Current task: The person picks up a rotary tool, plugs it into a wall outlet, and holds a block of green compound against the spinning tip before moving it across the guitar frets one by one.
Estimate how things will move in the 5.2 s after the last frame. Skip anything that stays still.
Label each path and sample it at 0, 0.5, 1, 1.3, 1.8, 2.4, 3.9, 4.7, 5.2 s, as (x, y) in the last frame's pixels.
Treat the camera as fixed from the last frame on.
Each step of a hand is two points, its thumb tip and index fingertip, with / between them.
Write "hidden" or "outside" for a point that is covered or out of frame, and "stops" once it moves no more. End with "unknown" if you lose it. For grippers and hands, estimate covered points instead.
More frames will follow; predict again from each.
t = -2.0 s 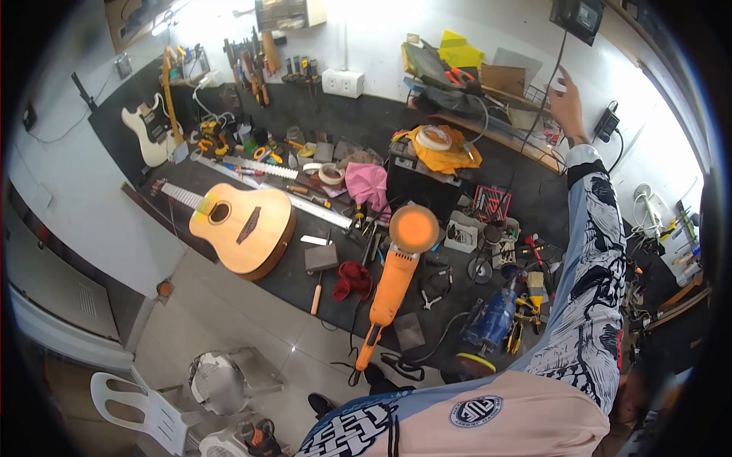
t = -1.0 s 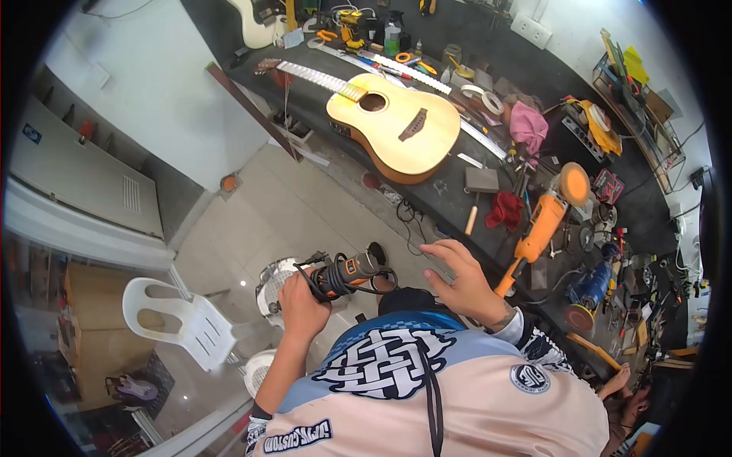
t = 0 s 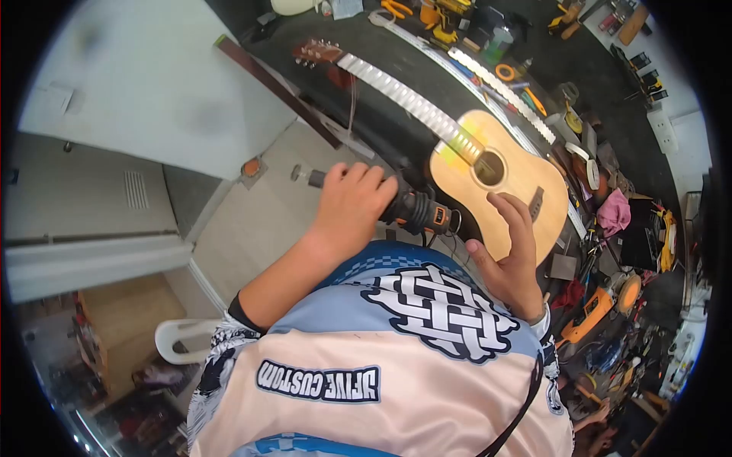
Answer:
orange and grey rotary tool: (391, 203) (283, 125) (316, 130) (394, 233) (412, 242) (362, 148) (297, 77) outside (246, 28)
black power plug and cord: (402, 271) (376, 264) (348, 256) (517, 356) (492, 400) (392, 428) hidden hidden outside
left hand: (370, 203)/(388, 184) (273, 125)/(287, 108) (305, 148)/(333, 105) (365, 231)/(413, 206) (382, 249)/(430, 223) (329, 168)/(362, 133) (273, 69)/(319, 61) outside (227, 21)/(255, 14)
right hand: (467, 243)/(489, 195) (288, 147)/(300, 100) (341, 253)/(354, 260) (524, 347)/(517, 342) (500, 409)/(503, 398) (439, 415)/(440, 409) outside outside outside

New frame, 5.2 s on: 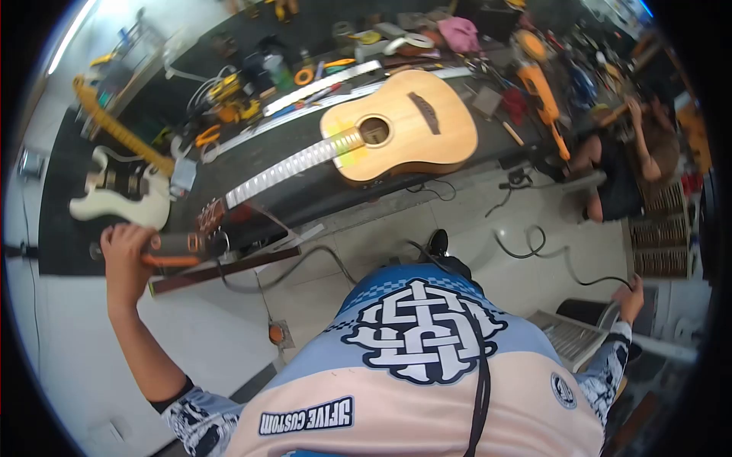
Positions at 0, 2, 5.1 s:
orange and grey rotary tool: (160, 249) (86, 269) (141, 371)
left hand: (146, 259)/(154, 235) (114, 289)/(86, 275) (136, 349)/(136, 363)
right hand: (628, 290)/(633, 278) (534, 255)/(541, 234) (680, 331)/(672, 325)

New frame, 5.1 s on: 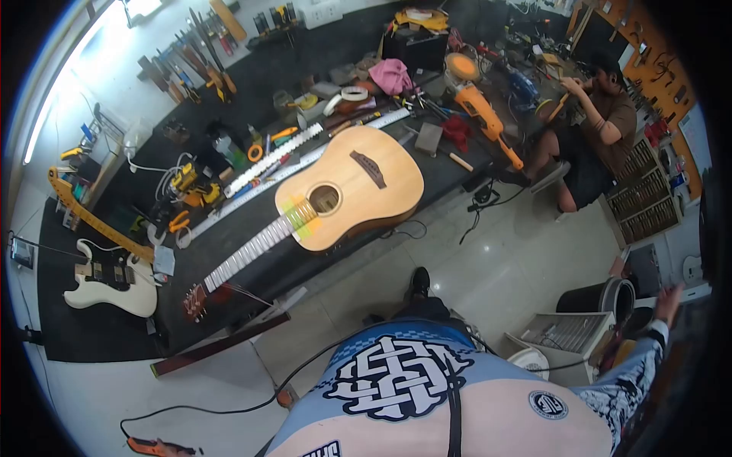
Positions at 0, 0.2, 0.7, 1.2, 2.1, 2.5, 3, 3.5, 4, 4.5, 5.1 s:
orange and grey rotary tool: (160, 448) (165, 420) (196, 408) (260, 406) (269, 303) (299, 196) (382, 173) (426, 161) (436, 139) (484, 180) (459, 244)
black power plug and cord: hidden (618, 219) (482, 83) (344, 17) (331, 13) stops
left hand: (152, 428)/(154, 441) (169, 411)/(169, 422) (214, 411)/(189, 409) (276, 404)/(242, 411) (266, 335)/(239, 306) (286, 204)/(289, 194) (314, 212)/(300, 186) (348, 198)/(335, 185) (318, 212)/(304, 205) (272, 162)/(266, 156) (282, 146)/(278, 138)
right hand: (681, 282)/(672, 281) (632, 212)/(621, 214) (482, 85)/(485, 82) (341, 18)/(345, 17) (327, 14)/(337, 15) (318, 163)/(293, 165) (386, 176)/(377, 169) (446, 194)/(422, 153) (445, 169)/(438, 130) (464, 202)/(490, 183) (428, 262)/(488, 244)

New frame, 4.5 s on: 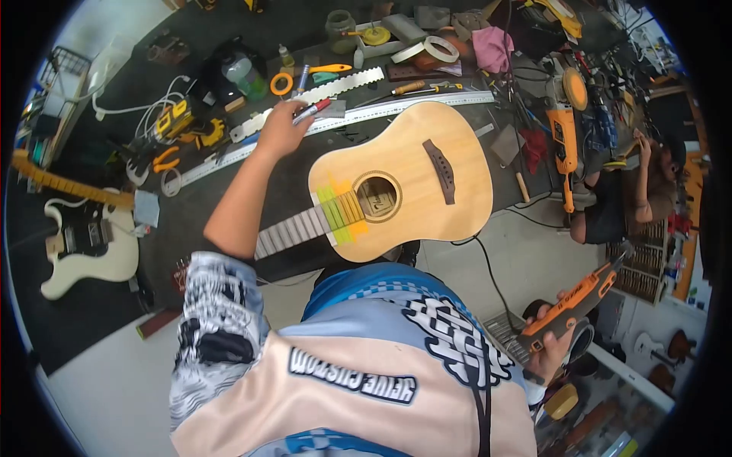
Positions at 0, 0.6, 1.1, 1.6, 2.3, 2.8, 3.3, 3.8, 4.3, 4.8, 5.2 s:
orange and grey rotary tool: (570, 306) (521, 359) (523, 347) (549, 264) (531, 254) (435, 329) (413, 329) (368, 359) (354, 365) stops
green polishing compound block: hidden (321, 71) (304, 67) (266, 198) (333, 322) (306, 351) (303, 360) (313, 362) stops
left hand: (311, 119)/(303, 105) (319, 78)/(315, 66) (302, 72)/(295, 66) (264, 212)/(257, 199) (335, 334)/(323, 319) (302, 362)/(299, 344) (298, 368)/(297, 351) (313, 371)/(307, 351) (308, 367)/(311, 347) stops
right hand: (547, 332)/(568, 295) (500, 391)/(535, 349) (506, 383)/(537, 334) (549, 308)/(555, 240) (558, 247)/(520, 220) (436, 331)/(423, 307) (411, 337)/(401, 309) (372, 372)/(351, 344) (355, 377)/(339, 350) stops

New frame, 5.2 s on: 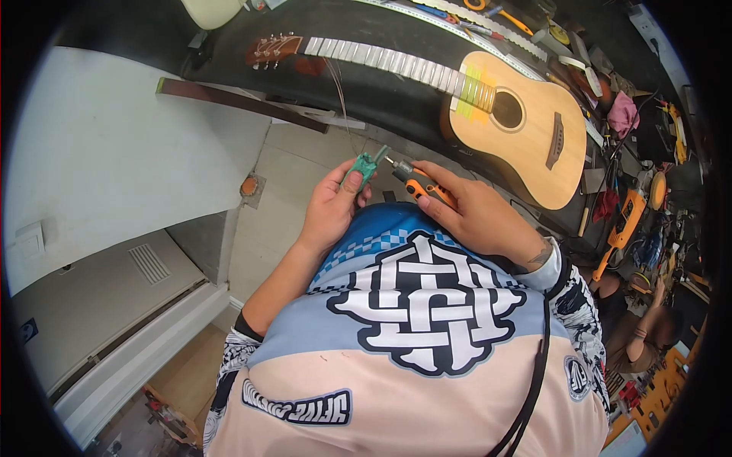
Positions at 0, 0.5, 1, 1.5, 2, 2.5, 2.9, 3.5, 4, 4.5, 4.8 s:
orange and grey rotary tool: (429, 190) (426, 191) (425, 192) (375, 183) (298, 180) (274, 179) (272, 180) (260, 181) (261, 183) (258, 188) (263, 191)
green polishing compound block: (361, 170) (361, 170) (359, 168) (321, 166) (264, 168) (254, 172) (253, 172) (251, 173) (249, 173) stops
left hand: (354, 170)/(370, 163) (356, 171)/(369, 163) (353, 170)/(367, 160) (310, 163)/(332, 159) (252, 166)/(273, 165) (243, 171)/(264, 174) (242, 170)/(263, 176) (241, 167)/(261, 175) (238, 169)/(259, 177) (239, 176)/(259, 184) (236, 177)/(257, 182)
right hand: (424, 203)/(421, 170) (421, 205)/(418, 169) (418, 205)/(418, 171) (367, 197)/(376, 164) (291, 194)/(304, 162) (265, 195)/(279, 162) (263, 193)/(277, 161) (253, 195)/(265, 160) (255, 198)/(265, 162) (254, 202)/(262, 165) (258, 205)/(267, 169)

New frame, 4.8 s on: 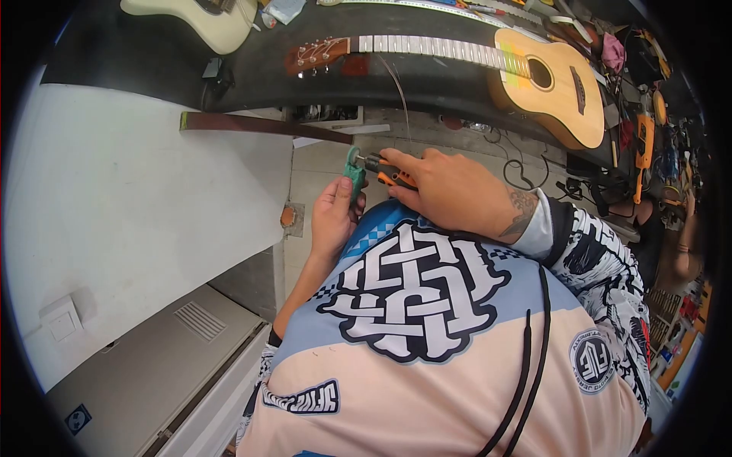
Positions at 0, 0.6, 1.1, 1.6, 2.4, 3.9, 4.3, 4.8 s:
orange and grey rotary tool: (398, 176) (457, 92) (405, 11) (422, 32) (390, 44) (388, 73) (385, 94) (388, 81)
green polishing compound block: (353, 176) (342, 199) (371, 194) (362, 193) (360, 180) (359, 126) (356, 130) (361, 127)
left hand: (344, 176)/(362, 179) (333, 198)/(346, 195) (362, 195)/(372, 190) (352, 194)/(365, 189) (350, 178)/(361, 176) (350, 126)/(357, 122) (345, 130)/(358, 126) (352, 126)/(363, 125)
right hand: (400, 191)/(393, 154) (456, 105)/(449, 75) (409, 16)/outside (386, 22)/(377, 25) (391, 50)/(371, 38) (395, 81)/(366, 67) (393, 99)/(367, 88) (396, 85)/(373, 73)

